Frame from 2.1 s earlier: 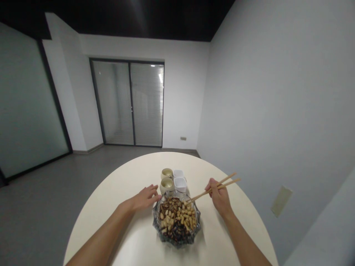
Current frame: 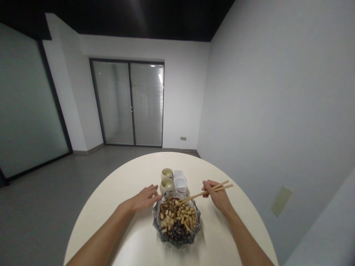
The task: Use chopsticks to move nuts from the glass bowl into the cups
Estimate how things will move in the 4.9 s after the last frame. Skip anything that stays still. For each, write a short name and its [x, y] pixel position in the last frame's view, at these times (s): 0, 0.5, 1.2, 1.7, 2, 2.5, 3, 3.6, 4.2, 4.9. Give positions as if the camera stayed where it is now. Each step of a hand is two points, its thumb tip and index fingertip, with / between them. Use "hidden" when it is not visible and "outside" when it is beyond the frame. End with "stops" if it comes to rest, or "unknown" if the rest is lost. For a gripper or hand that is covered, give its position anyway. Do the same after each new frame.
pair of wooden chopsticks: [206, 192] [207, 193] [206, 192] [205, 192] [205, 190] [208, 184] [207, 183] [205, 183] stops
pale peanut: hidden hidden [180, 203] [178, 201] [177, 197] [179, 181] [181, 176] stops
right hand: [203, 181]/[202, 191] [205, 181]/[203, 189] [208, 178]/[204, 189] [208, 178]/[204, 188] [209, 177]/[205, 186] [215, 175]/[207, 180] [214, 176]/[207, 180] [210, 177]/[203, 180] [208, 177]/[202, 181] [207, 177]/[202, 181]

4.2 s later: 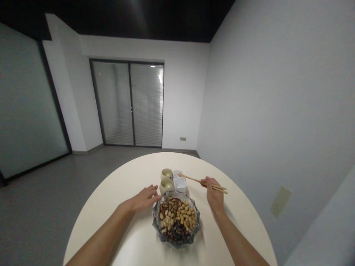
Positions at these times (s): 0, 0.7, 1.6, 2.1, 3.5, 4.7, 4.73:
pair of wooden chopsticks: [203, 183] [202, 183] [204, 189] [201, 191] [204, 190] [206, 185] [206, 185]
small dark brown nut: hidden hidden hidden hidden [175, 195] [177, 185] [177, 185]
right hand: [207, 177]/[201, 181] [206, 177]/[201, 182] [208, 178]/[203, 188] [205, 180]/[202, 191] [209, 178]/[204, 186] [215, 175]/[209, 182] [215, 175]/[209, 182]

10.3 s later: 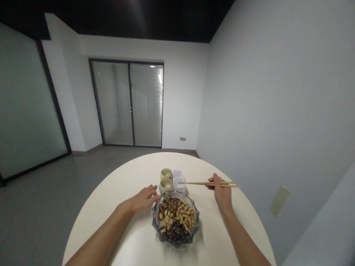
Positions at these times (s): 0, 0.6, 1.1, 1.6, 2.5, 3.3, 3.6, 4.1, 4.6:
pair of wooden chopsticks: [208, 184] [203, 189] [201, 191] [200, 191] [202, 190] [205, 187] [206, 185] stops
small dark brown nut: hidden hidden hidden hidden [174, 196] [176, 188] [177, 186] [178, 183] [179, 182]
right hand: [214, 174]/[208, 181] [209, 177]/[204, 185] [205, 179]/[200, 187] [204, 179]/[199, 186] [207, 178]/[201, 185] [211, 177]/[205, 181] [212, 176]/[206, 180] stops

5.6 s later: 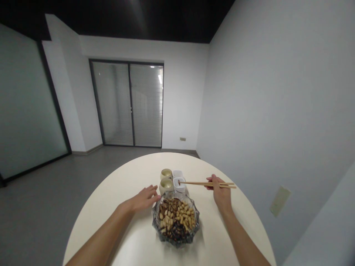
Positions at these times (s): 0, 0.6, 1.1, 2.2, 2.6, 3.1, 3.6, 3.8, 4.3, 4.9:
pair of wooden chopsticks: [207, 184] [208, 183] [208, 183] [208, 191] [208, 193] [208, 190] [206, 190] [205, 190] [203, 190] [201, 190]
right hand: [213, 175]/[206, 179] [213, 175]/[207, 179] [212, 175]/[207, 179] [215, 177]/[207, 184] [212, 178]/[205, 186] [213, 177]/[205, 180] [210, 177]/[202, 181] [209, 177]/[202, 181] [208, 178]/[200, 180] [204, 179]/[200, 182]

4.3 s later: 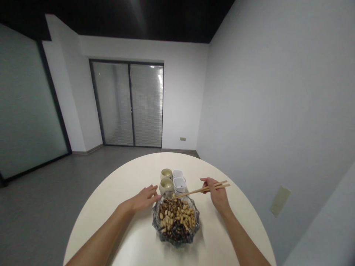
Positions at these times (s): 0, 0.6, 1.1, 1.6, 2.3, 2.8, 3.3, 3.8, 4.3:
pair of wooden chopsticks: [203, 190] [201, 190] [202, 188] [203, 181] [203, 180] [206, 186] [204, 191] [210, 193] [213, 200]
pale peanut: hidden [174, 198] [172, 190] [177, 177] hidden hidden hidden hidden hidden
right hand: [207, 178]/[200, 180] [204, 179]/[199, 182] [208, 177]/[203, 179] [210, 174]/[205, 175] [208, 174]/[204, 174] [212, 177]/[208, 184] [208, 180]/[206, 190] [215, 180]/[210, 191] [218, 191]/[210, 202]

